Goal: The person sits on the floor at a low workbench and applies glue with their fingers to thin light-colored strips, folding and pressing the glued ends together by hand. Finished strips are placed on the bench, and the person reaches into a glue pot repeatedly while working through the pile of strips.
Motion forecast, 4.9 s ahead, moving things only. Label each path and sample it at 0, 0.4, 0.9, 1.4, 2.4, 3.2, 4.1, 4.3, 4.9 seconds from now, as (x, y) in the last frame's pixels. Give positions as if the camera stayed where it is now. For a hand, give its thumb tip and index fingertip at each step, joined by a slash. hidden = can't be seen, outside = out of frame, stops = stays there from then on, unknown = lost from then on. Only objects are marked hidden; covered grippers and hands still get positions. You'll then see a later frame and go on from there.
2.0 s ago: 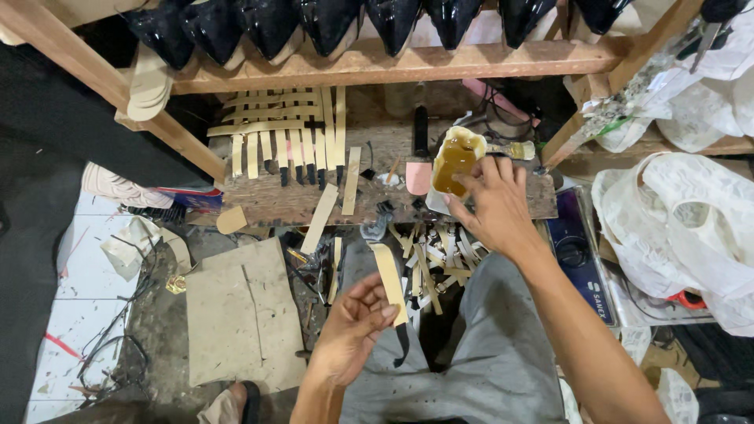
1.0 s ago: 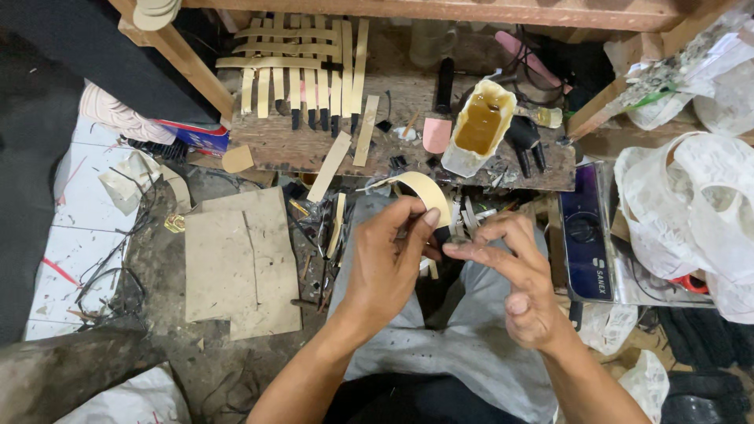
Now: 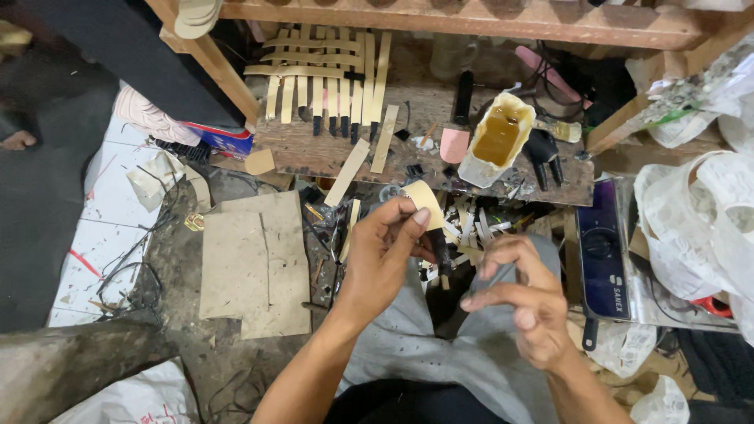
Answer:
beige strap with black tip and gold buckle: (425, 206) (438, 263) (438, 282) (377, 254) (420, 202) (398, 223) (395, 196) stops
left hand: (426, 215)/(433, 224) (463, 283)/(467, 267) (416, 300)/(417, 311) (373, 272)/(382, 276) (421, 229)/(433, 236) (414, 230)/(424, 231) (398, 207)/(417, 213) (416, 214)/(424, 206) (402, 209)/(416, 198)
right hand: (520, 303)/(473, 279) (470, 265)/(501, 177) (479, 251)/(467, 196) (479, 141)/(506, 143) (501, 287)/(444, 248) (438, 250)/(463, 178) (477, 264)/(465, 243) (477, 265)/(458, 247) (474, 285)/(451, 288)

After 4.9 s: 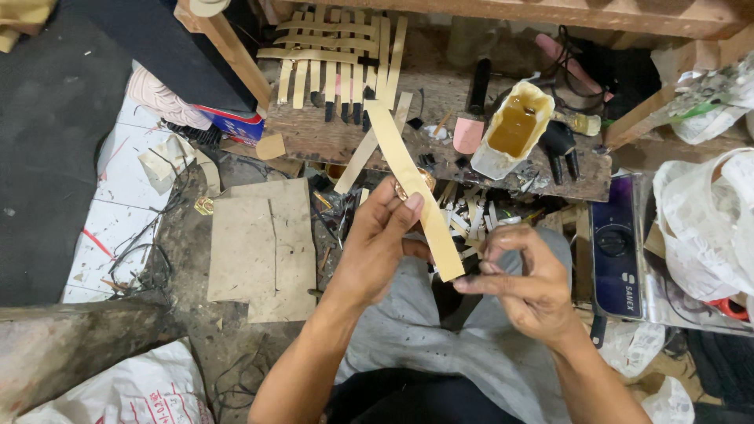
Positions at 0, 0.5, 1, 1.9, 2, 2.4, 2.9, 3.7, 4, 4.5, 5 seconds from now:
beige strap with black tip and gold buckle: (411, 184) (426, 180) (390, 158) (321, 68) (316, 67) (322, 75) stops
translucent plastic bottle: (469, 41) (469, 41) (469, 41) (469, 41) (469, 41) (469, 41) (469, 41) (469, 41) (459, 53) hidden hidden
left hand: (416, 197)/(431, 186) (432, 209)/(444, 200) (393, 177)/(414, 172) (329, 78)/(297, 53) (293, 63)/(305, 57) (316, 57)/(323, 58) (396, 248)/(378, 212) (414, 204)/(406, 171) (472, 61)/(448, 41) (525, 27)/(520, 2) (547, 58)/(536, 31)
right hand: (485, 276)/(463, 278) (491, 266)/(471, 261) (497, 259)/(475, 256) (563, 284)/(588, 266) (565, 283)/(588, 266) (565, 288)/(593, 269) (555, 284)/(584, 266) (551, 288)/(580, 268) (543, 304)/(576, 286) (536, 333)/(569, 322) (526, 330)/(560, 318)

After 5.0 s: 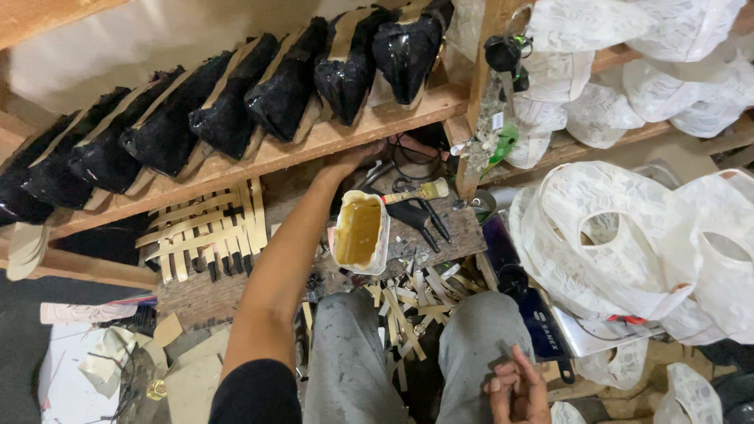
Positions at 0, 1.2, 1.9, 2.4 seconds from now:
left hand: (386, 136)/(372, 116) (337, 385)/(309, 355) (385, 338)/(373, 337) (423, 372)/(419, 374)
right hand: (496, 383)/(520, 356) (481, 350)/(498, 315) (517, 383)/(544, 353) (528, 414)/(563, 389)

